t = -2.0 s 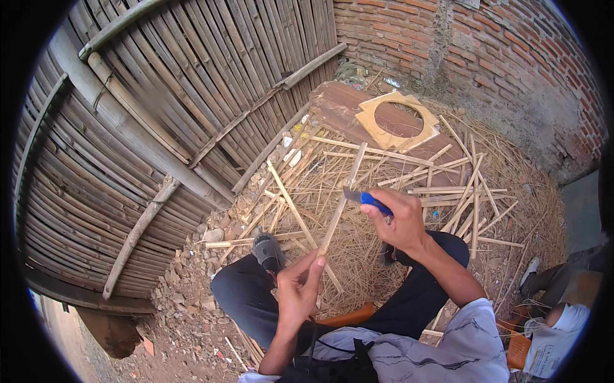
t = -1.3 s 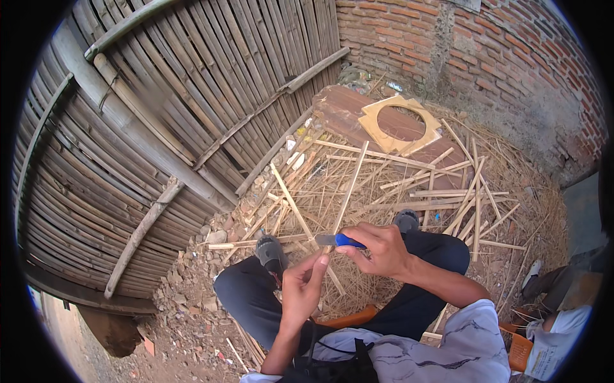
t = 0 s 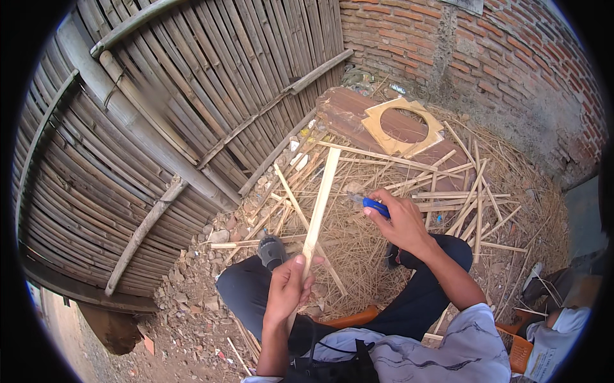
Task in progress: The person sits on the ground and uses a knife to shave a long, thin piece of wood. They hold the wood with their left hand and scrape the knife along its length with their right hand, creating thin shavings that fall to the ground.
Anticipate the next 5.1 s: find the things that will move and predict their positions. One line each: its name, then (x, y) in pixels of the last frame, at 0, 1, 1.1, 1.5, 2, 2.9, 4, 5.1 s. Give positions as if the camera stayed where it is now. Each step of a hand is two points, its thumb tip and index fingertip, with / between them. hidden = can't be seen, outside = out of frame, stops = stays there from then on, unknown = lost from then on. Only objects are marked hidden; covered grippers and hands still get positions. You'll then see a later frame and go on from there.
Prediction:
blue-handled utility knife: (371, 204) (399, 196) (400, 195) (371, 216) (348, 239) (348, 243) (375, 211) (440, 160)
long flat bamboo strip: (318, 216) (360, 220) (359, 220) (341, 211) (346, 207) (346, 209) (336, 213) (347, 231)
left hand: (300, 257)/(320, 259) (332, 263)/(342, 236) (332, 261)/(339, 238) (322, 251)/(335, 264) (329, 251)/(337, 262) (328, 257)/(328, 248) (319, 261)/(312, 251) (325, 277)/(322, 267)
right hand: (366, 210)/(374, 198) (376, 200)/(372, 193) (376, 200)/(372, 192) (364, 223)/(368, 215) (345, 248)/(349, 234) (342, 253)/(346, 238) (367, 218)/(374, 206) (428, 158)/(433, 155)

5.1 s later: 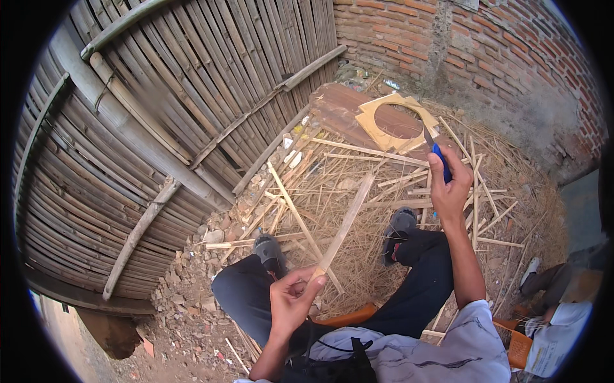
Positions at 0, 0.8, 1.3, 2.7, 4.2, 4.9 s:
blue-handled utility knife: (438, 156) (349, 236) (380, 195) (347, 241) (349, 238) (437, 158)
long flat bamboo strip: (343, 230) (347, 206) (328, 224) (346, 206) (345, 208) (333, 236)
left hand: (322, 276)/(319, 266) (329, 259)/(330, 247) (309, 262)/(320, 251) (333, 258)/(331, 242) (331, 259)/(329, 246) (320, 283)/(321, 272)
right hand: (426, 155)/(431, 151) (347, 245)/(351, 230) (371, 199)/(374, 191) (343, 251)/(349, 236) (345, 249)/(350, 233) (423, 159)/(428, 156)

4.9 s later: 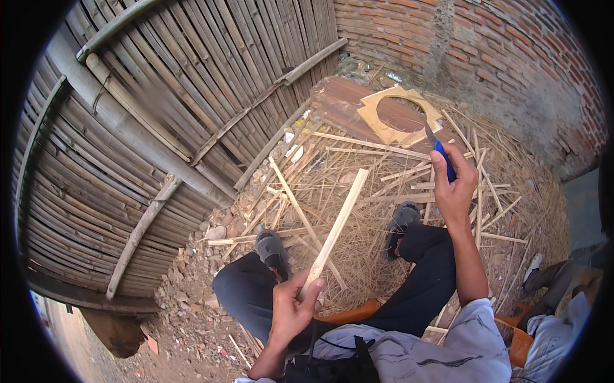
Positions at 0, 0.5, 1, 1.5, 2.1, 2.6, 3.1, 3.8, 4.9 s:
blue-handled utility knife: (440, 153) (352, 237) (375, 204) (365, 220) (352, 228) (390, 187) (349, 233) (390, 169) (386, 167)
long flat bamboo strip: (334, 235) (348, 207) (348, 210) (339, 210) (347, 204) (329, 219) (345, 207) (307, 235) (338, 239)
left hand: (320, 282)/(321, 271) (337, 257)/(334, 244) (335, 261)/(330, 248) (322, 262)/(330, 252) (333, 256)/(342, 246) (311, 269)/(319, 258) (333, 259)/(332, 245) (296, 264)/(311, 258) (323, 265)/(327, 242)
right hand: (425, 155)/(431, 152) (348, 247)/(355, 231) (368, 212)/(375, 198) (359, 227)/(367, 213) (348, 239)/(352, 225) (379, 192)/(386, 182) (347, 243)/(352, 227) (375, 171)/(376, 157) (361, 183)/(359, 168)

